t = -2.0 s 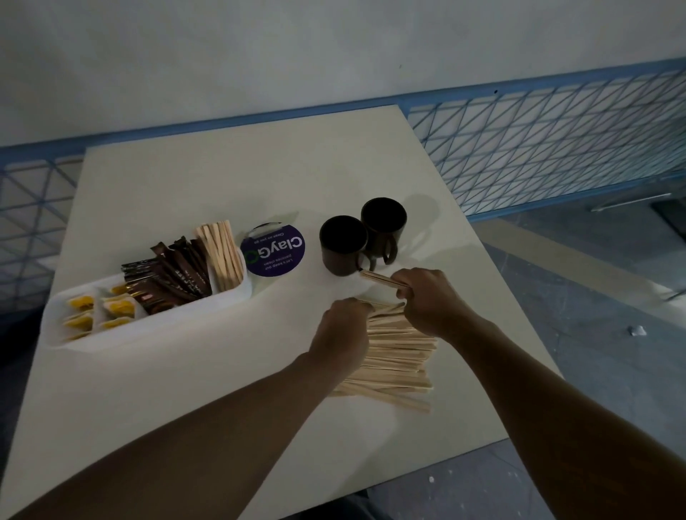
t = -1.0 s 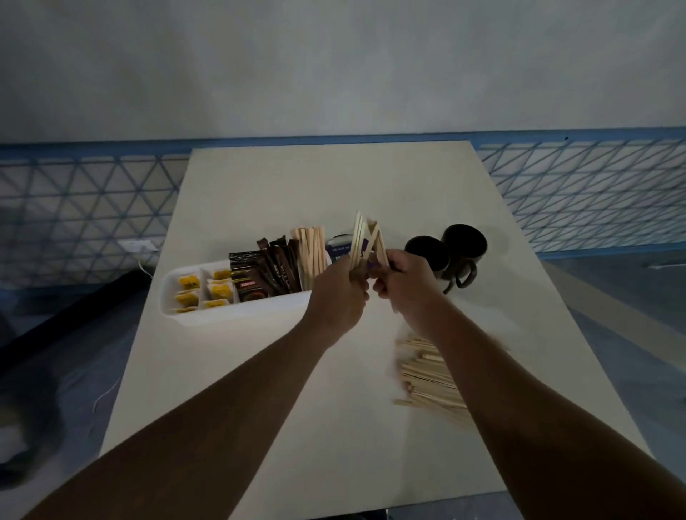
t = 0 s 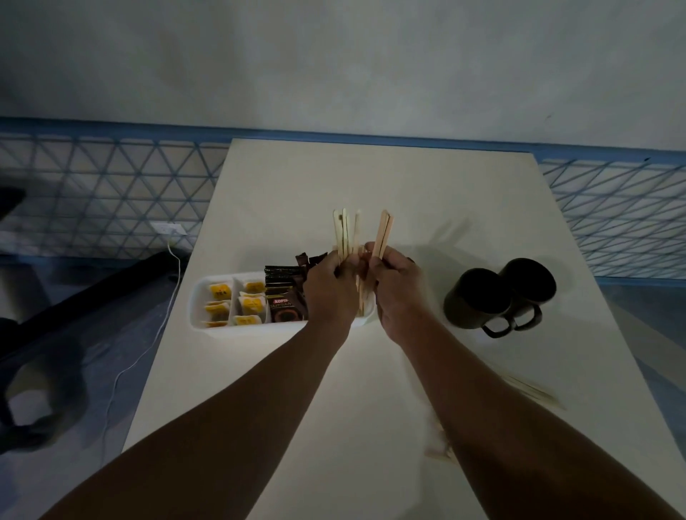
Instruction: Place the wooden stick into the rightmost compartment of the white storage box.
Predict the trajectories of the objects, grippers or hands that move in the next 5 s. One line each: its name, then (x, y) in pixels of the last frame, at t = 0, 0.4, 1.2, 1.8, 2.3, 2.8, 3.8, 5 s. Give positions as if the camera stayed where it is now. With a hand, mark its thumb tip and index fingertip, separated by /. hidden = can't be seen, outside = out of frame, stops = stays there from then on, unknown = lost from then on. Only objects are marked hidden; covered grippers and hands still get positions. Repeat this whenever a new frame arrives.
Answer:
bunch of wooden sticks: (345, 238) (345, 247) (353, 272) hidden hidden hidden hidden hidden
bunch of wooden sticks: (379, 244) (367, 249) (363, 272) hidden hidden hidden hidden hidden
left hand: (350, 254)/(357, 266) (356, 264)/(360, 268) (349, 251)/(347, 228) (347, 250)/(350, 229) (365, 236)/(366, 224) (443, 323)/(444, 316) (498, 446)/(507, 424) (498, 434)/(505, 428)
right hand: (375, 264)/(362, 252) (367, 270)/(353, 263) (373, 267)/(364, 261) (367, 255)/(358, 249) (385, 270)/(378, 265) (451, 347)/(445, 348) (524, 427)/(512, 425) (530, 415)/(513, 409)

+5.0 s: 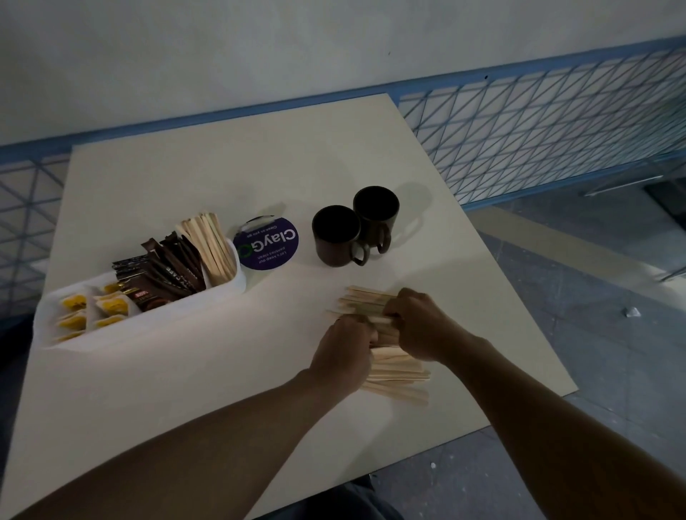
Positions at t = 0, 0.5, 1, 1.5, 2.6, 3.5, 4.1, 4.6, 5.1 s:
bunch of wooden sticks: (377, 338) (358, 320) (290, 273) (194, 205) (189, 233) (202, 244) (186, 244) hidden hidden
bunch of wooden sticks: (373, 311) (355, 290) (305, 225) (242, 204) (207, 230) (210, 238) (207, 241) hidden hidden
left hand: (371, 345)/(379, 339) (336, 328)/(352, 306) (283, 292)/(290, 290) (201, 222)/(212, 214) (186, 225)/(190, 214) (182, 206)/(166, 199) (175, 189)/(180, 178) (187, 211)/(194, 201) (279, 261)/(280, 259)
right hand: (398, 320)/(385, 321) (386, 303)/(366, 305) (322, 241)/(309, 252) (243, 210)/(226, 209) (216, 238)/(201, 229) (211, 233)/(208, 238) (204, 228)/(203, 227) (236, 247)/(232, 243) (308, 285)/(309, 279)

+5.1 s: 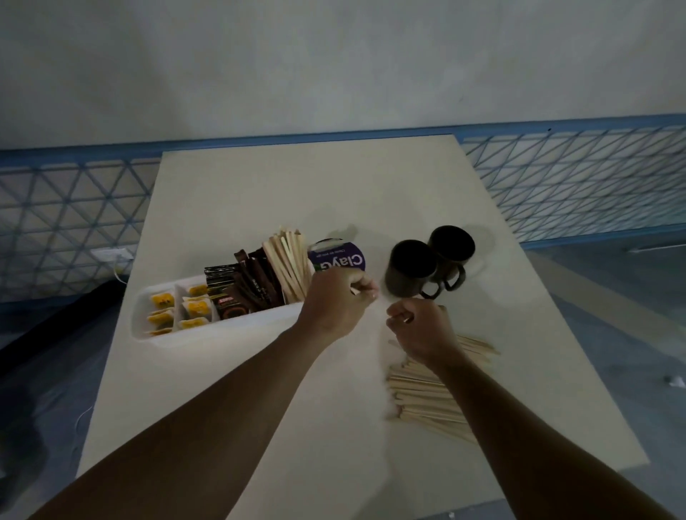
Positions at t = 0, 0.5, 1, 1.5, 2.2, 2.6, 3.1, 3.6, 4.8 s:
bunch of wooden sticks: hidden hidden hidden (452, 387) (451, 385) (440, 373) (389, 319) (311, 249) (293, 258)
bunch of wooden sticks: hidden hidden (442, 355) (444, 354) (443, 345) (446, 336) (415, 263) (366, 233) (306, 258)
left hand: (376, 292)/(375, 290) (436, 378)/(432, 362) (440, 400)/(445, 379) (447, 393)/(453, 387) (436, 392)/(450, 381) (424, 373)/(432, 355) (381, 332)/(382, 329) (321, 262)/(322, 251) (286, 247)/(289, 239)
right hand: (390, 317)/(389, 311) (455, 363)/(461, 328) (461, 365)/(457, 367) (471, 363)/(456, 361) (464, 361)/(458, 358) (469, 350)/(450, 342) (427, 283)/(412, 283) (363, 245)/(349, 238) (319, 259)/(310, 249)

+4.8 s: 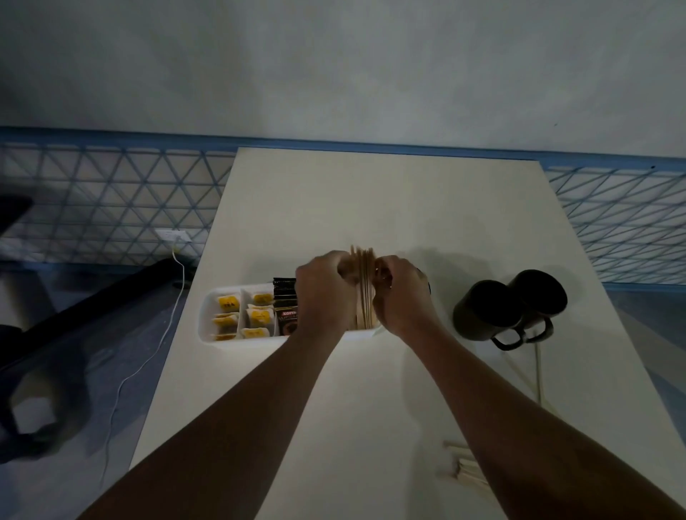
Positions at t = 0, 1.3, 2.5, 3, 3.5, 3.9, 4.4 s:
bunch of wooden sticks: hidden hidden hidden (530, 426) (540, 425) (543, 430) (532, 425)
left hand: (353, 270)/(357, 261) (368, 255)/(351, 238) (452, 317)/(451, 311) (509, 431)/(504, 388) (511, 449)/(503, 405) (517, 477)/(520, 424) (507, 481)/(508, 466)
right hand: (383, 284)/(374, 271) (374, 285)/(362, 259) (449, 359)/(439, 342) (537, 397)/(546, 364) (550, 408)/(530, 383) (531, 433)/(525, 392) (526, 427)/(519, 426)

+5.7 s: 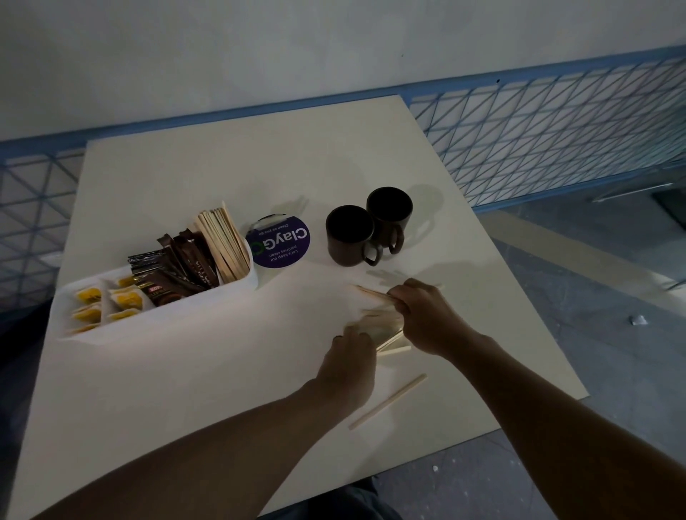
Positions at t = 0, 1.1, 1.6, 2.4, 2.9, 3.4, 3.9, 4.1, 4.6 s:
bunch of wooden sticks: (386, 343) (302, 268) (216, 210) (227, 235) (233, 245) (239, 256) hidden hidden hidden
bunch of wooden sticks: (384, 297) (304, 214) (230, 190) (215, 221) (217, 233) (219, 239) hidden hidden hidden
left hand: (360, 358)/(361, 333) (294, 288)/(300, 287) (217, 219)/(219, 213) (218, 242)/(221, 245) (201, 219)/(190, 198) (207, 214)/(215, 198) (258, 213)/(261, 198) (308, 239)/(313, 236) (369, 340)/(353, 313)
right hand: (413, 309)/(400, 316) (330, 239)/(315, 240) (249, 208)/(231, 200) (239, 239)/(223, 234) (233, 222)/(232, 228) (231, 226)/(229, 227) (287, 255)/(289, 250) (322, 277)/(322, 271) (393, 317)/(375, 295)

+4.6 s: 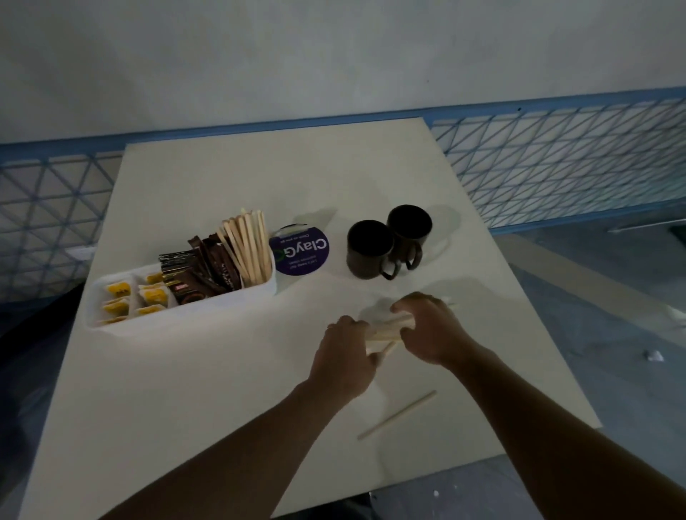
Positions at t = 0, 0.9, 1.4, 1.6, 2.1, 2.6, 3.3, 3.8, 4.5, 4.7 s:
few wooden sticks: (383, 352) (396, 365) (387, 362) (386, 363) (386, 359) (394, 354) (392, 351) (377, 337) (342, 302) (307, 278)
few wooden sticks: (403, 321) (420, 350) (407, 347) (405, 349) (407, 344) (429, 328) (426, 322) (426, 326) (364, 287) (340, 270)
left hand: (383, 353)/(369, 325) (391, 374)/(392, 350) (378, 361)/(381, 351) (377, 362)/(379, 344) (380, 362)/(379, 341) (374, 362)/(373, 344) (379, 359)/(375, 347) (371, 349)/(370, 347) (342, 306)/(342, 313) (304, 281)/(313, 290)
right hand: (408, 332)/(391, 309) (440, 347)/(431, 346) (421, 349)/(413, 342) (422, 350)/(410, 344) (424, 349)/(415, 338) (451, 347)/(437, 342) (432, 342)/(422, 332) (408, 337)/(412, 322) (357, 274)/(339, 285) (332, 259)/(316, 264)

